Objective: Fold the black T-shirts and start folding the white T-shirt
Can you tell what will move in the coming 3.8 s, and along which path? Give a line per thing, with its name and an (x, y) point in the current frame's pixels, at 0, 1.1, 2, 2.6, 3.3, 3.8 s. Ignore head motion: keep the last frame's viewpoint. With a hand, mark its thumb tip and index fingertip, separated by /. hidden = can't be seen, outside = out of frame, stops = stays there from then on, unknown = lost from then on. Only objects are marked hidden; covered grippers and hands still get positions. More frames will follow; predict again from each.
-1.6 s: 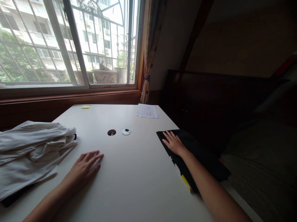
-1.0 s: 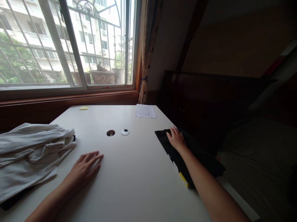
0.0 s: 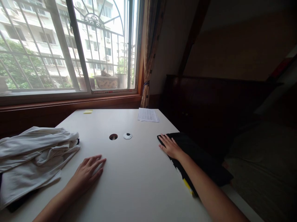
left hand: (101, 169)/(106, 159) (101, 169)/(106, 160) (101, 169)/(106, 160) (101, 169)/(106, 160) (34, 159)/(27, 148) (3, 165)/(10, 161)
right hand: (160, 145)/(159, 137) (164, 171)/(165, 157) (183, 165)/(184, 155) (167, 182)/(167, 164) (133, 182)/(131, 164) (136, 178)/(132, 165)

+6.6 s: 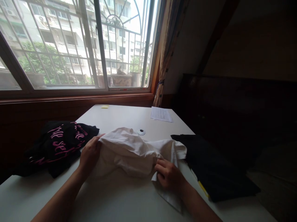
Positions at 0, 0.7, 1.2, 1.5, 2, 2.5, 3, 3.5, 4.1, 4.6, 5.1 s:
white T-shirt: (138, 157) (141, 156) (140, 155) (139, 155) (141, 157) (140, 161) (144, 162) (148, 157) stops
left hand: (101, 140)/(105, 135) (96, 138)/(96, 137) (92, 137)/(93, 136) (122, 162)/(128, 156) (124, 163)/(129, 165) (94, 141)/(99, 137) (101, 143)/(103, 138) (110, 145)/(111, 138) (114, 153)/(119, 147) (107, 144)/(107, 142) (102, 145)/(107, 138)
right hand: (161, 172)/(156, 174) (202, 154)/(196, 151) (187, 149)/(183, 144) (165, 156)/(163, 145) (174, 151)/(171, 150) (184, 147)/(185, 150) (153, 181)/(152, 177) (157, 171)/(152, 169) (168, 152)/(167, 151) (167, 153)/(165, 153) (167, 152)/(165, 155)

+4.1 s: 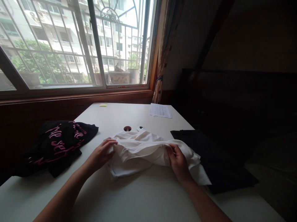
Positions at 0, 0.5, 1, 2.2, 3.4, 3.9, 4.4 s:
white T-shirt: (148, 155) (148, 155) (149, 156) (146, 158) (141, 185) (149, 185) (151, 167)
left hand: (114, 151)/(118, 144) (106, 143)/(106, 140) (102, 143)/(106, 136) (112, 153)/(116, 151) (113, 154)/(110, 158) (105, 170)/(105, 169) (90, 131)/(94, 130)
right hand: (168, 148)/(167, 147) (167, 149)/(165, 149) (167, 148)/(165, 151) (163, 151)/(162, 153) (201, 182)/(196, 174) (227, 176)/(222, 167) (228, 121)/(219, 124)

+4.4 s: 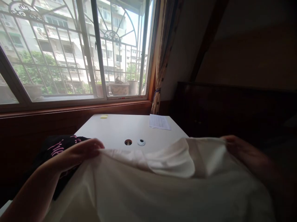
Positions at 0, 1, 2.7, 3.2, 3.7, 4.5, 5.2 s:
white T-shirt: (155, 188) (148, 174) hidden hidden (146, 187) (145, 179) (142, 180)
left hand: (97, 151)/(99, 149) (100, 207)/(105, 201) unknown
right hand: (222, 142)/(215, 144) (197, 207)/(191, 195) unknown

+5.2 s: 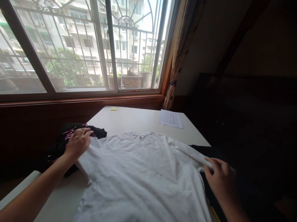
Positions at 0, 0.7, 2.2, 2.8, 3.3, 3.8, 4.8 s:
white T-shirt: (143, 178) (139, 184) (141, 184) (143, 184) (144, 183) (137, 181) (139, 178)
left hand: (90, 137)/(93, 132) (112, 183)/(117, 170) (109, 177)/(116, 165) (111, 168)/(117, 158) (119, 145)/(121, 139) (116, 144)/(118, 137) (129, 143)/(130, 136)
right hand: (207, 165)/(205, 159) (165, 199)/(162, 180) (220, 182)/(221, 183) (219, 162)/(215, 159) (212, 157)/(207, 153) (152, 152)/(153, 145) (154, 148)/(156, 140)

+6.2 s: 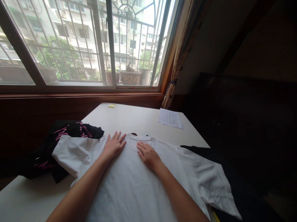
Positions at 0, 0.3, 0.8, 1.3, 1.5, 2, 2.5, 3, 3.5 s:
left hand: (125, 142)/(126, 134) (124, 143)/(125, 135) (121, 144)/(123, 136) (120, 143)/(120, 135) (120, 144)/(124, 139) (121, 145)/(124, 139) (121, 147)/(123, 139) (120, 147)/(119, 138) (118, 141)/(118, 133)
right hand: (139, 152)/(136, 145) (140, 152)/(137, 146) (152, 148)/(151, 141) (156, 149)/(156, 142) (153, 150)/(152, 143) (153, 148)/(153, 140) (152, 149)/(151, 141) (154, 148)/(157, 139) unknown

